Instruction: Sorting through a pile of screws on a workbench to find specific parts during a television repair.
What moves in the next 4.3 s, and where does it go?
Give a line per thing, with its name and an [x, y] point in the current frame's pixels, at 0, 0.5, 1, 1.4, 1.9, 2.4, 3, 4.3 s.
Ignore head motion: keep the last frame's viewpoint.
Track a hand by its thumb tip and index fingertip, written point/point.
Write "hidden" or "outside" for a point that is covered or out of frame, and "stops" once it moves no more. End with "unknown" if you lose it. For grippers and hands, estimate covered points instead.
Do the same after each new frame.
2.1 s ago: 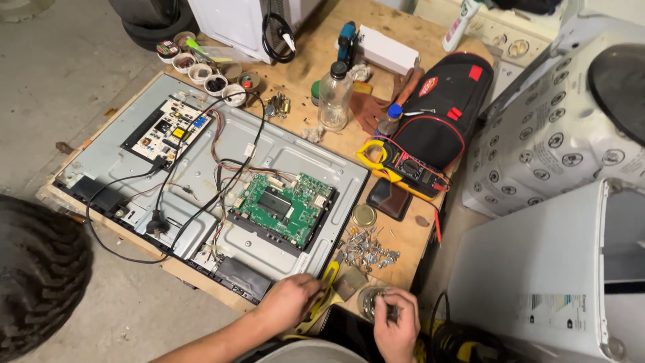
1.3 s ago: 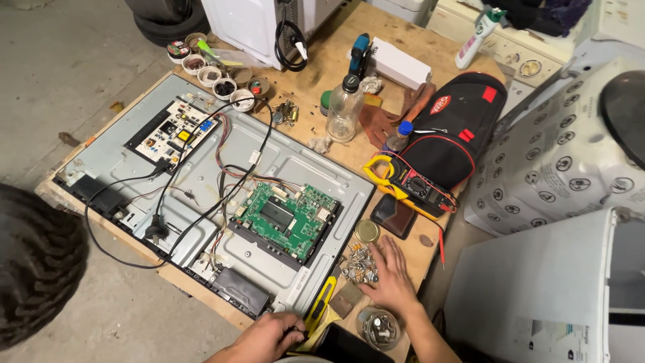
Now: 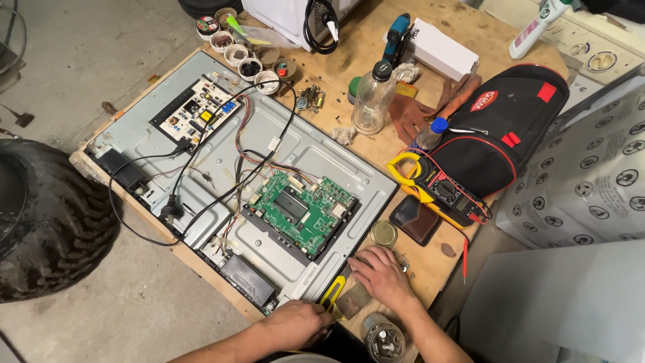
pile of loose screws: [381, 266] [382, 270] [379, 273] [386, 273] [385, 273] [386, 268] [387, 264] [405, 270]
left hand: [321, 331]/[321, 325] [331, 321]/[346, 298] [333, 320]/[355, 290] [333, 307]/[340, 297] [349, 280]/[353, 274] [350, 281]/[356, 271] [336, 293]/[336, 288] [402, 355]/[416, 333]
right hand: [354, 273]/[351, 261] [363, 284]/[356, 272] [370, 282]/[373, 270] [377, 272]/[382, 266] [372, 272]/[380, 257] [368, 272]/[383, 253] [396, 253]/[398, 251] [394, 342]/[395, 335]

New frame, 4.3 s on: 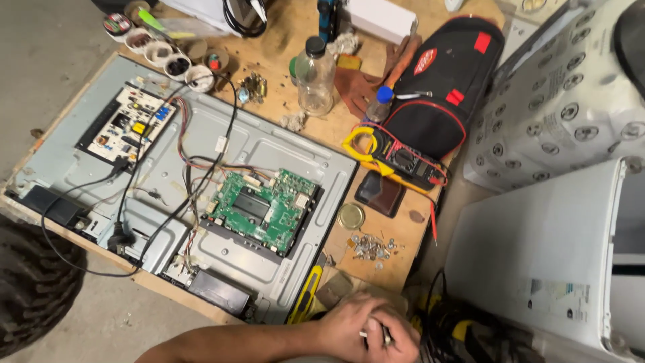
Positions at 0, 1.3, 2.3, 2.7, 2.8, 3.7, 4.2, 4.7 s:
pile of loose screws: [372, 248] [372, 248] [359, 241] [360, 242] [360, 243] [363, 250] stops
left hand: [379, 332]/[389, 308] [367, 337]/[370, 324] [377, 342]/[384, 327] [363, 328]/[386, 321] [364, 329]/[388, 322] [363, 328]/[380, 316] [362, 342]/[382, 308] [373, 336]/[374, 310]
right hand: [372, 320]/[372, 313] [398, 327]/[381, 338] [342, 258]/[367, 226] [353, 242]/[359, 235] [354, 244]/[360, 231] [354, 245]/[357, 242] [369, 234]/[367, 231] [363, 318]/[364, 321]

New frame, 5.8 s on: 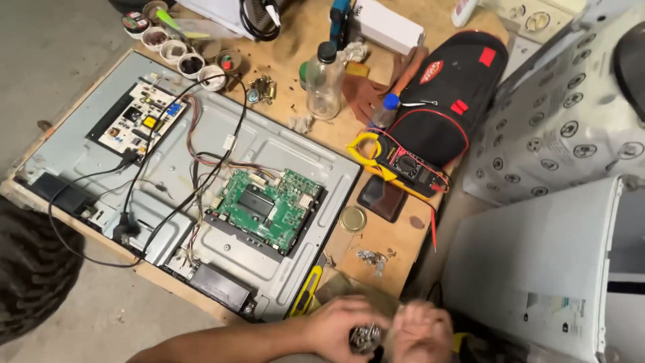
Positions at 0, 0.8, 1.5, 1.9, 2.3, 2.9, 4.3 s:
small glass jar of screws: [365, 339] [369, 346] [372, 313] [367, 305] [361, 262] [365, 267] [360, 261]
pile of loose screws: [375, 259] [365, 253] [374, 255] [378, 257] [379, 249] [379, 244] [383, 247]
left hand: [370, 356]/[384, 329] [368, 353]/[387, 342] [376, 333]/[389, 299] [359, 321]/[375, 281] [365, 280]/[365, 242] [365, 285]/[367, 248] [365, 276]/[364, 240]
right hand: [434, 335]/[424, 325] [346, 258]/[360, 233] [375, 252]/[378, 246] [384, 274]/[384, 245] [386, 259]/[380, 242] [381, 274]/[379, 266] [383, 268]/[375, 252]

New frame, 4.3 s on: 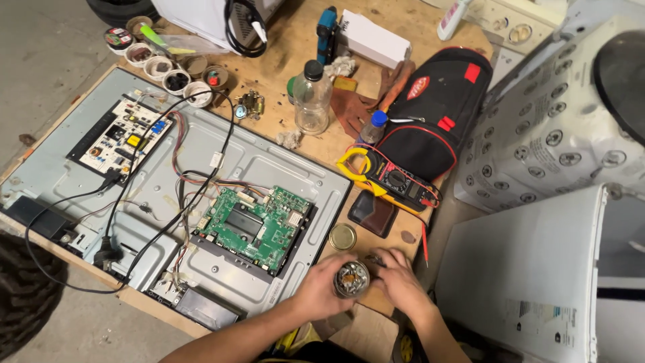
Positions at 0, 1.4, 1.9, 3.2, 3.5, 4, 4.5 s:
pile of loose screws: [376, 261] [386, 274] [386, 274] [386, 274] [382, 260] hidden hidden
left hand: [357, 294]/[355, 257] [362, 297]/[367, 263] [360, 301]/[369, 266] [362, 302]/[367, 266] [356, 298]/[358, 263] [366, 296]/[358, 256] [367, 296]/[359, 256]
right hand: [376, 283]/[368, 266] [399, 279]/[393, 260] [385, 271]/[369, 252] [389, 256]/[384, 247] [384, 271]/[382, 255] [384, 258]/[382, 250] [380, 259]/[375, 249]

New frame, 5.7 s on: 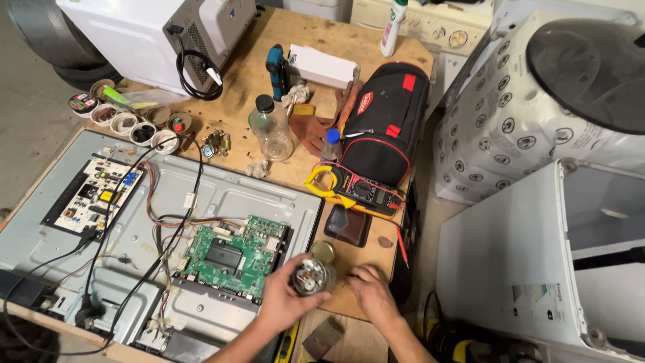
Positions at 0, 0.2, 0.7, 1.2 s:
small glass jar of screws: [311, 277] [306, 272] [364, 257] [358, 253]
left hand: [326, 299]/[311, 257] [324, 294]/[308, 250] [371, 281]/[366, 240] [367, 285]/[348, 230]
right hand: [351, 287]/[346, 281] [350, 293]/[346, 289] [375, 294]/[375, 282] [365, 287]/[366, 278]

